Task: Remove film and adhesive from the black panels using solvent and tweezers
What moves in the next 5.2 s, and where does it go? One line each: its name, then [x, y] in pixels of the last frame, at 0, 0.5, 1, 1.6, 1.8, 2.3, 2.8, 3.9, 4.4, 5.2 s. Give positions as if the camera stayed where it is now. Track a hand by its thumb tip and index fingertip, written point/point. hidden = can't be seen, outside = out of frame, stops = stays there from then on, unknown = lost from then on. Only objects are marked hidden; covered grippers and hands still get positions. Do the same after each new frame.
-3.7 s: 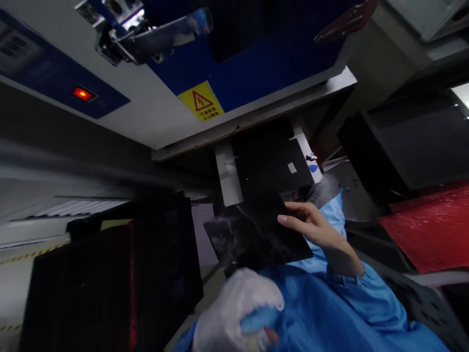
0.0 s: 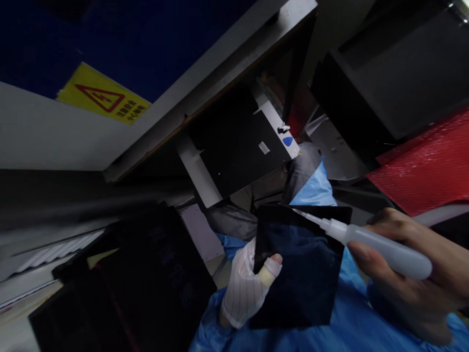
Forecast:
black glossy display panel: [299, 266] [295, 264] [292, 263] [284, 261] [283, 259] [278, 254] [259, 236] [235, 179] [243, 171] [259, 166]
needle-tip solvent squeeze bottle: [381, 250] [390, 247] [398, 243] [409, 239] [412, 238] [407, 230] [379, 195] [240, 120] stops
small rectangular razor blade: [264, 148] [264, 148] [264, 148] [264, 148] [264, 148] [264, 148] [264, 148] [264, 148] [268, 146] [314, 132]
left hand: [278, 250]/[270, 252] [273, 247]/[271, 239] [270, 243]/[266, 240] [262, 241]/[257, 241] [261, 240]/[255, 241] [256, 237]/[249, 234] [236, 226]/[229, 230] [222, 169]/[223, 157] [235, 161]/[236, 147] [257, 148]/[261, 133]

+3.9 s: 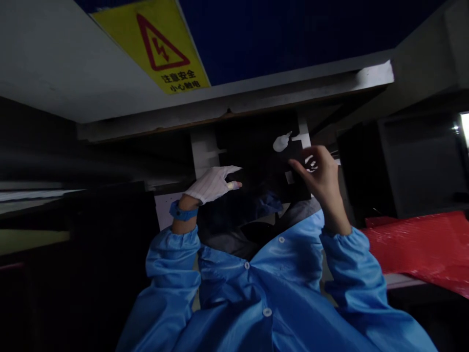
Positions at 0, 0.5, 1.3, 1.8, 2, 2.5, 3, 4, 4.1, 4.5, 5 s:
black glossy display panel: [245, 196] [257, 191] [275, 192] [278, 196] [274, 195] stops
small rectangular razor blade: [289, 177] [294, 178] [351, 193] [332, 186] [325, 182] [320, 180] [318, 180] hidden hidden hidden hidden
left hand: [237, 181]/[240, 167] [254, 179]/[258, 164] [280, 175]/[288, 161] [282, 200]/[282, 170] [274, 219]/[275, 172] [274, 219]/[276, 171] stops
right hand: [285, 161]/[295, 155] [293, 179]/[296, 182] [348, 193]/[344, 202] [331, 184]/[327, 195] [325, 181]/[321, 192] [321, 180]/[318, 191] [318, 183]/[317, 191] [317, 186]/[310, 189] stops

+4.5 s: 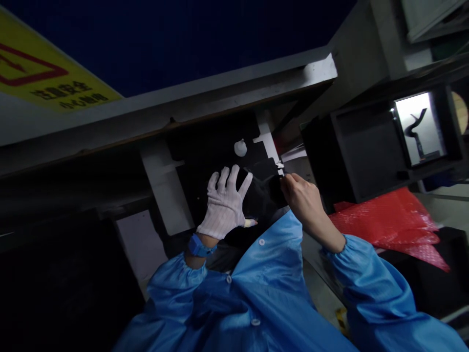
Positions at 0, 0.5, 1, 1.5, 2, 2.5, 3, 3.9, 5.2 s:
black glossy display panel: [243, 197] [243, 197] [243, 197] [244, 197] [246, 194] [243, 197] [224, 197] stops
needle-tip solvent squeeze bottle: [240, 148] [240, 148] [240, 148] [240, 148] [240, 148] [240, 148] [240, 148] [240, 148] [290, 176]
small rectangular razor blade: hidden hidden hidden hidden [291, 181] [289, 186] [268, 179] [260, 162] [267, 169]
left hand: [251, 220]/[248, 173] [251, 220]/[248, 173] [251, 219]/[247, 173] [250, 218]/[247, 172] [259, 217]/[258, 169] [257, 219]/[261, 169] [231, 220]/[238, 171] [239, 218]/[229, 173] [234, 218]/[234, 169]
right hand: [283, 181]/[280, 187] [283, 181]/[279, 185] [282, 180]/[279, 186] [282, 180]/[280, 186] [293, 180]/[286, 192] [292, 190]/[286, 199] [264, 179]/[267, 189] [256, 163]/[262, 167] [280, 181]/[279, 171]

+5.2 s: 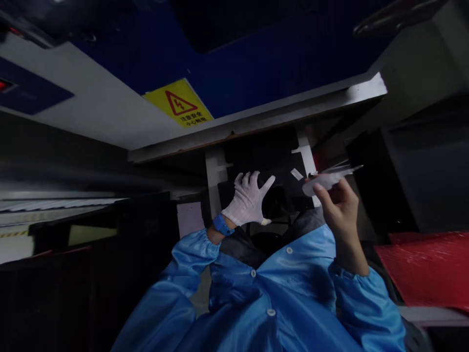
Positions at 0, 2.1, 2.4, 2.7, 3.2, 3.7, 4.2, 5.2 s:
black glossy display panel: [256, 198] hidden [251, 182] [270, 197] stops
needle-tip solvent squeeze bottle: [322, 183] [330, 226] [353, 231] [348, 228] [334, 226] [327, 222] stops
right hand: [311, 184]/[312, 179] [321, 228]/[315, 219] [347, 233]/[335, 221] [343, 231]/[335, 217] [325, 221]/[326, 223] [317, 214]/[319, 217] [316, 215]/[319, 219] [314, 220]/[318, 221]

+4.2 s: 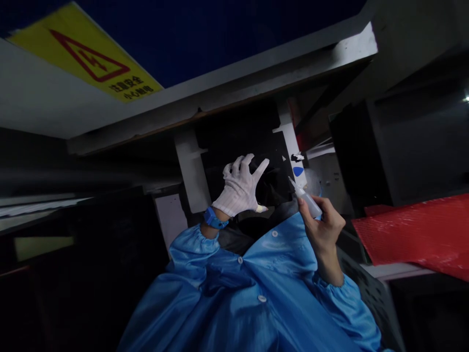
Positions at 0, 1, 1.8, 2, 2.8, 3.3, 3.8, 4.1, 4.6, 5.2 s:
black glossy display panel: [253, 186] [252, 185] [252, 186] [252, 186] [241, 186] [239, 186] [240, 187] [240, 185] [257, 183] [257, 183]
needle-tip solvent squeeze bottle: [309, 204] [307, 207] [323, 211] [321, 172] [263, 130] stops
small rectangular razor blade: [284, 158] [284, 158] [284, 158] [284, 158] [274, 153] [274, 161] [280, 176] [285, 177] [299, 176] [297, 171]
left hand: [262, 208]/[264, 160] [264, 208]/[264, 160] [261, 207]/[264, 159] [259, 208]/[261, 158] [258, 208]/[256, 160] [259, 208]/[257, 160] [259, 205]/[257, 161] [258, 206]/[256, 159] [274, 204]/[277, 155] [275, 203]/[277, 158]
right hand: [299, 198]/[302, 201] [298, 204]/[301, 204] [313, 210]/[313, 210] [311, 180]/[317, 174] [272, 144]/[279, 138] [271, 158]/[284, 161] [276, 174]/[287, 178] [282, 177]/[289, 180] [298, 172]/[300, 178] [297, 171]/[298, 176]

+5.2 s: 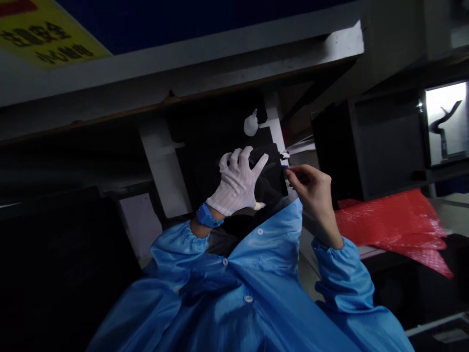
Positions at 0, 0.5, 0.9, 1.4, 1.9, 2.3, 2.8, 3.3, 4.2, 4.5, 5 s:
small rectangular razor blade: [285, 170] [285, 170] [285, 170] hidden hidden hidden hidden hidden hidden hidden [292, 157]
right hand: [284, 170]/[284, 174] [285, 171]/[284, 175] [285, 171]/[284, 176] [286, 173]/[284, 180] [285, 172]/[285, 182] [285, 173]/[281, 179] [283, 171]/[287, 183] [285, 173]/[281, 179] [283, 172]/[280, 180] [282, 169]/[287, 183] [291, 151]/[290, 162]

